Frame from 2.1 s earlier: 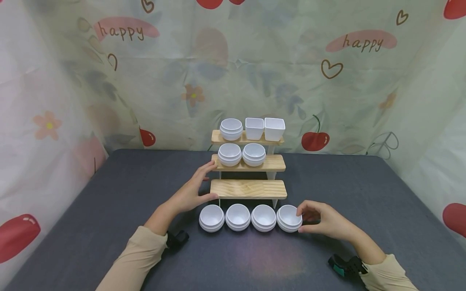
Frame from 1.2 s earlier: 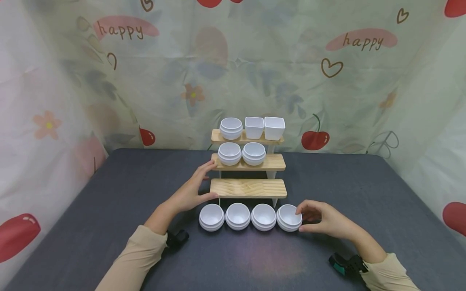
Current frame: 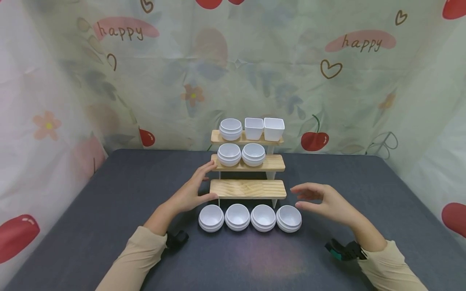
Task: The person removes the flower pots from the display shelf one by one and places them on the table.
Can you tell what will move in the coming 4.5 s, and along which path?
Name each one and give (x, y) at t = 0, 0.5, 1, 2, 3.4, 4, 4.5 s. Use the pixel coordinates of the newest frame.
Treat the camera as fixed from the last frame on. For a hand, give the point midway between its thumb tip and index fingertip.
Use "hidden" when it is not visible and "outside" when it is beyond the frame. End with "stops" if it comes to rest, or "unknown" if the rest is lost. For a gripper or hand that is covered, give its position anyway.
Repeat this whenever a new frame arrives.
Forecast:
right hand: (291, 196) (279, 178) (269, 162) (258, 156) (257, 156) (259, 157) (261, 158)

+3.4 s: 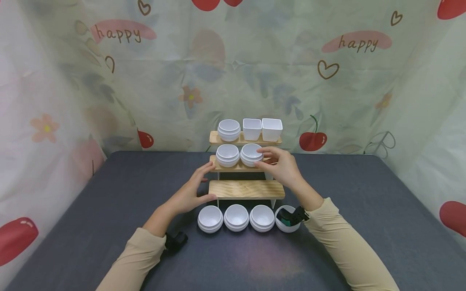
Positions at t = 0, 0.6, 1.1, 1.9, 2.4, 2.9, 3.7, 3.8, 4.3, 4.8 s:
round white flower pot: (252, 155) (253, 156) (255, 156) (259, 161) (262, 162) (264, 164) (268, 167) (268, 167) (272, 168) (276, 170)
right hand: (255, 156) (257, 157) (259, 159) (263, 164) (265, 165) (267, 167) (272, 170) (272, 170) (275, 172) (279, 174)

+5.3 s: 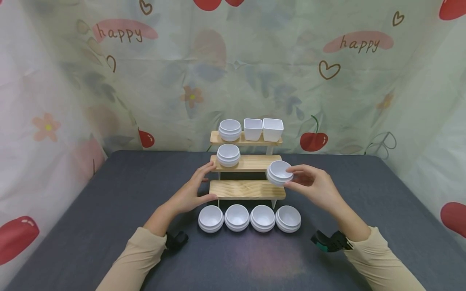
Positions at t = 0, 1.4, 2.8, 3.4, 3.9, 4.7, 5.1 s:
round white flower pot: (280, 173) (282, 179) (295, 184) (300, 186) (303, 189) (309, 192) (310, 196)
right hand: (283, 177) (287, 183) (299, 188) (305, 190) (308, 193) (313, 196) (315, 198)

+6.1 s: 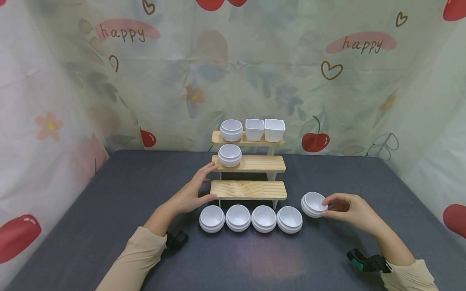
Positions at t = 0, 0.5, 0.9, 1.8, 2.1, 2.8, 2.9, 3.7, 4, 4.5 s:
round white flower pot: (315, 205) (315, 208) (315, 210) (315, 216) stops
right hand: (319, 207) (319, 210) (319, 212) (320, 218) (321, 219) (321, 222) (321, 222) (321, 211) (316, 205) (300, 192)

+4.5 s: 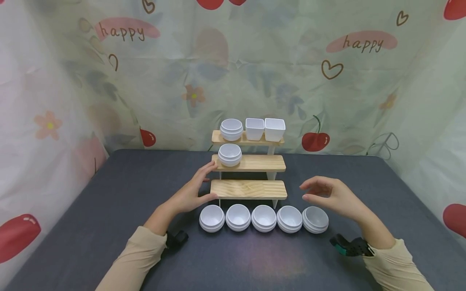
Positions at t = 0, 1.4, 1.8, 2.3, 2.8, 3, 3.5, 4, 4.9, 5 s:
right hand: (300, 192) (257, 171) (249, 164) (243, 160) (238, 157) (236, 157) (235, 157) (236, 157) stops

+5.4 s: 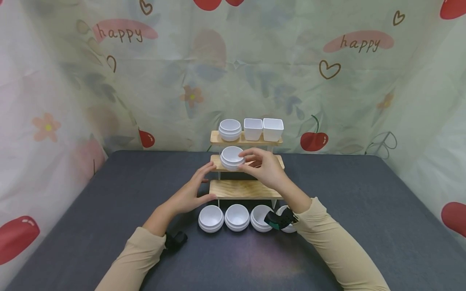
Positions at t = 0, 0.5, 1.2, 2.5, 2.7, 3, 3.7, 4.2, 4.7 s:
round white flower pot: (233, 158) (234, 160) (235, 165) (236, 173) (235, 175) (234, 178) (231, 187) (230, 191) (229, 200)
right hand: (238, 160) (240, 163) (241, 167) (243, 176) (242, 178) (242, 181) (239, 189) (238, 194) (237, 202)

